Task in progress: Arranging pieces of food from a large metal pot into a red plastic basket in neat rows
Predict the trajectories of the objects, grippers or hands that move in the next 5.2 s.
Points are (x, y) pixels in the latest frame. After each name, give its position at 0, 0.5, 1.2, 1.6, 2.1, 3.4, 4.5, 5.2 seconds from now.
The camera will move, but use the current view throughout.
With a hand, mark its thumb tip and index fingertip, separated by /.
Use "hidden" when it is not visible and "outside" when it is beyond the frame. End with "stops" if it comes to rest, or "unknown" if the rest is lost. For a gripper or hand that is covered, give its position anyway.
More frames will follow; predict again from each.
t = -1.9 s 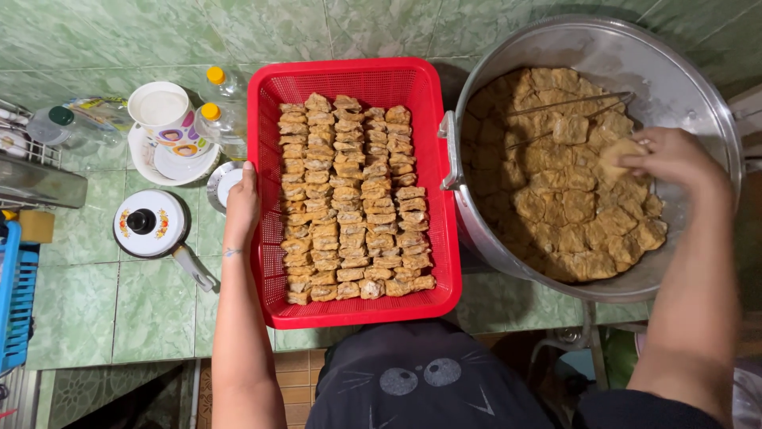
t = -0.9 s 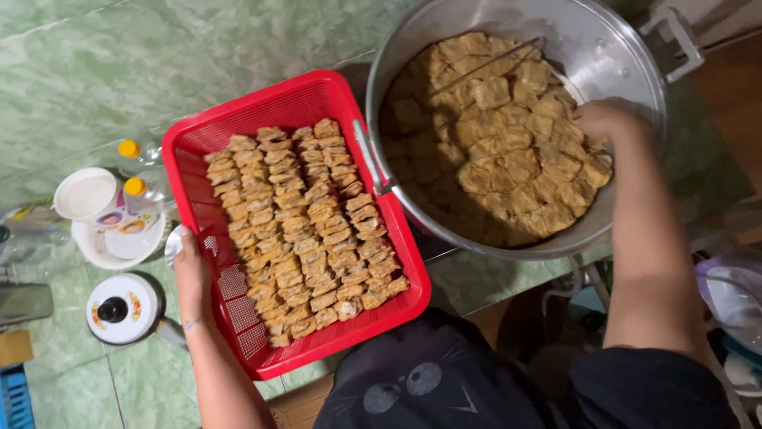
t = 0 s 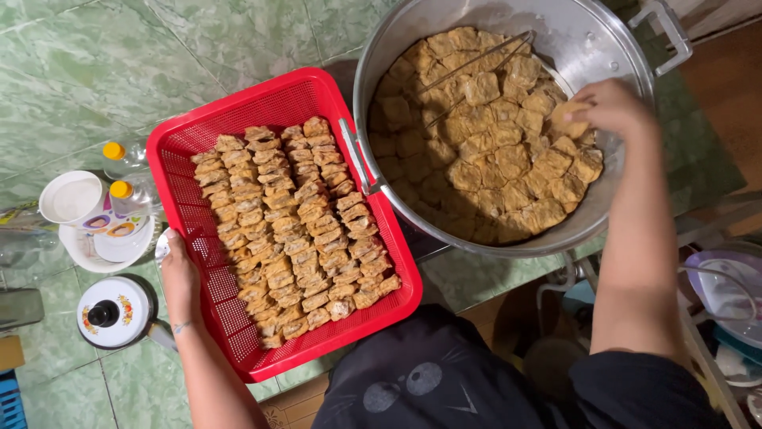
fried tofu piece: (570, 118) (555, 113) (538, 107) (527, 93) (435, 162) (331, 224) (284, 173) (309, 170)
left hand: (167, 231)/(195, 261) (168, 232)/(200, 257) (169, 235)/(196, 247) (166, 232)/(183, 263) (165, 236)/(196, 247) (164, 237)/(195, 242) stops
right hand: (567, 118)/(571, 108) (536, 93)/(540, 84) (526, 126)/(538, 104) (524, 109)/(532, 84) (445, 169)/(450, 146) (332, 242)/(339, 214) (274, 159)/(286, 150) (306, 160)/(309, 156)

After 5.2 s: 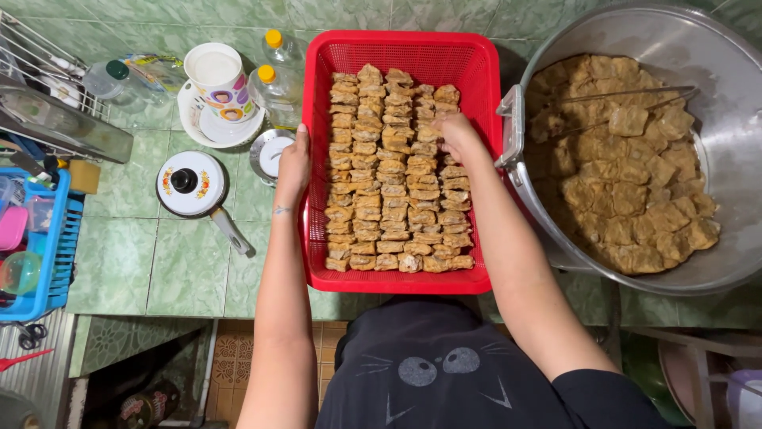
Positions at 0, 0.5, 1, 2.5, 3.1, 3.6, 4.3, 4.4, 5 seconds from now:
fried tofu piece: (548, 124) (548, 124) (548, 124) (548, 124) (552, 125) (559, 148) (522, 153) (523, 152) (507, 153)
left hand: (303, 127)/(315, 145) (303, 127)/(314, 145) (303, 126)/(315, 145) (306, 123)/(305, 157) (306, 127)/(316, 146) stops
right hand: (433, 118)/(434, 118) (421, 121)/(428, 124) (415, 130)/(419, 141) (570, 124)/(570, 95) (549, 135)/(557, 125) (578, 153)/(578, 159) (537, 162)/(537, 167) (535, 162)/(535, 166) (518, 166)/(522, 160)

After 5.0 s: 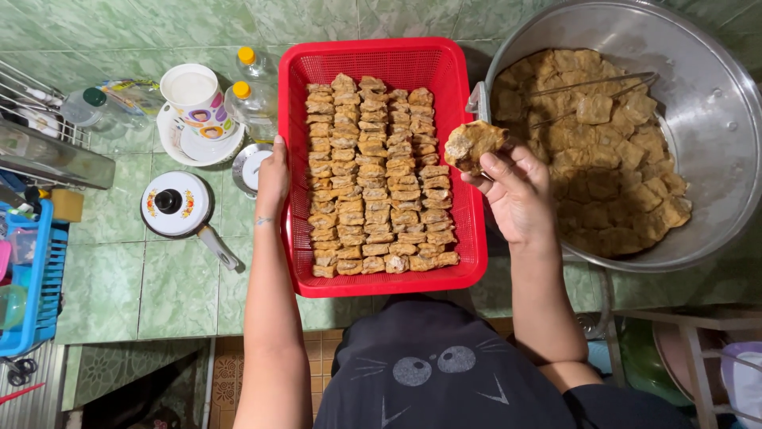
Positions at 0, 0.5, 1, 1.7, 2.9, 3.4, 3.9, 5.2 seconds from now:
fried tofu piece: (474, 144) (472, 154) (466, 160) (437, 119) (399, 123) (396, 121) (402, 123) (402, 123)
square fried tofu piece: (594, 108) (594, 108) (594, 108) (594, 108) (594, 108) (594, 108) (594, 108) (572, 116)
right hand: (486, 155)/(489, 150) (469, 169)/(486, 148) (465, 166)/(481, 171) (422, 136)/(435, 116) (403, 141)/(389, 130) (408, 133)/(385, 106) (552, 128)/(540, 106) (571, 132)/(576, 119)

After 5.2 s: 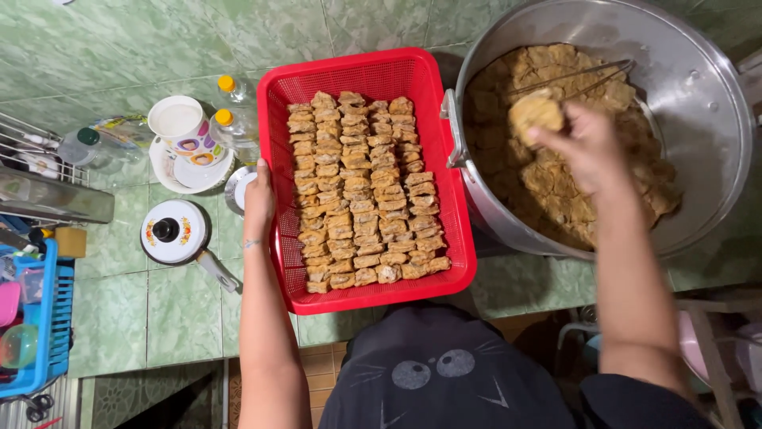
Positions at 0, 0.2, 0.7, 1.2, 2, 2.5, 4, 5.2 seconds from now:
square fried tofu piece: (536, 117) (480, 146) (423, 164) (418, 169) (419, 178) (423, 182) (421, 175) (384, 113)
right hand: (534, 134)/(539, 120) (469, 165)/(484, 142) (421, 179)/(430, 154) (418, 184)/(432, 159) (408, 194)/(428, 168) (415, 199)/(437, 178) (416, 194)/(436, 171) (387, 114)/(398, 99)

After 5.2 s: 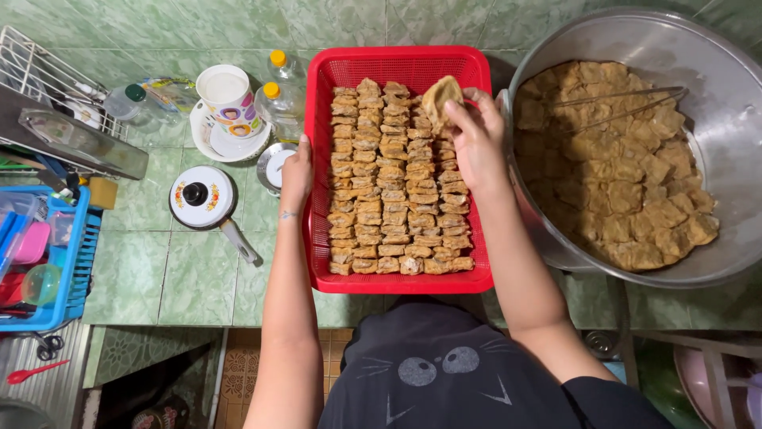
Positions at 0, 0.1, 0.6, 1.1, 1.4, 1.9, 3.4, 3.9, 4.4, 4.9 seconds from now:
square fried tofu piece: (442, 101) (429, 98) (424, 115) (419, 117) (418, 121) stops
fried tofu piece: (668, 122) (668, 122) (668, 122) (668, 122) (668, 122) (668, 122) (668, 122) (654, 128) (740, 63) (504, 163)
left hand: (306, 138)/(315, 155) (305, 138)/(316, 155) (305, 137)/(315, 155) (305, 139)/(315, 156) (305, 140)/(316, 157) (304, 138)/(315, 155) (306, 135)/(308, 171) (304, 135)/(304, 171) (304, 135)/(304, 171) (305, 138)/(315, 164)
right hand: (446, 102)/(459, 89) (437, 92)/(442, 86) (431, 110)/(434, 112) (414, 115)/(418, 121) (419, 114)/(422, 118) (425, 116)/(427, 118) (680, 102)/(702, 96) (657, 115)/(670, 113) (738, 69)/(747, 53) (501, 173)/(519, 161)

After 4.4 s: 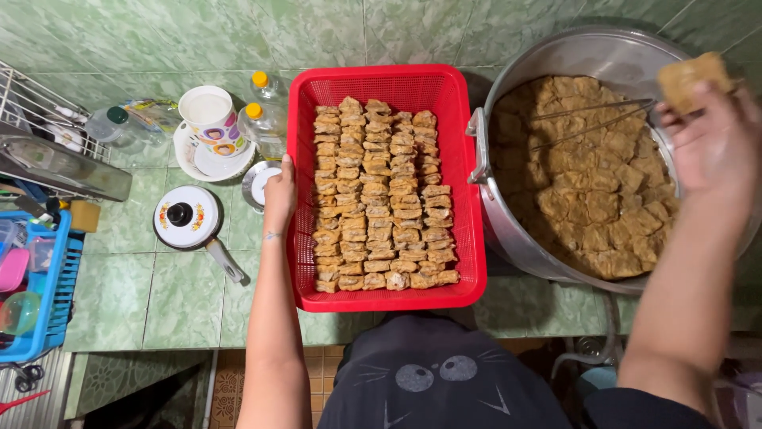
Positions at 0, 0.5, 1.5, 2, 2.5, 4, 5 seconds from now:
fried tofu piece: (694, 82) (478, 181) (465, 191) (460, 192) (457, 193) (455, 188) (408, 120)
left hand: (286, 155)/(287, 190) (287, 158)/(299, 182) stops
right hand: (692, 88)/(700, 73) (476, 191)/(493, 179) (471, 195)/(475, 180) (458, 204)/(473, 184) (451, 208)/(469, 187) (448, 203)/(466, 183) (407, 127)/(413, 112)

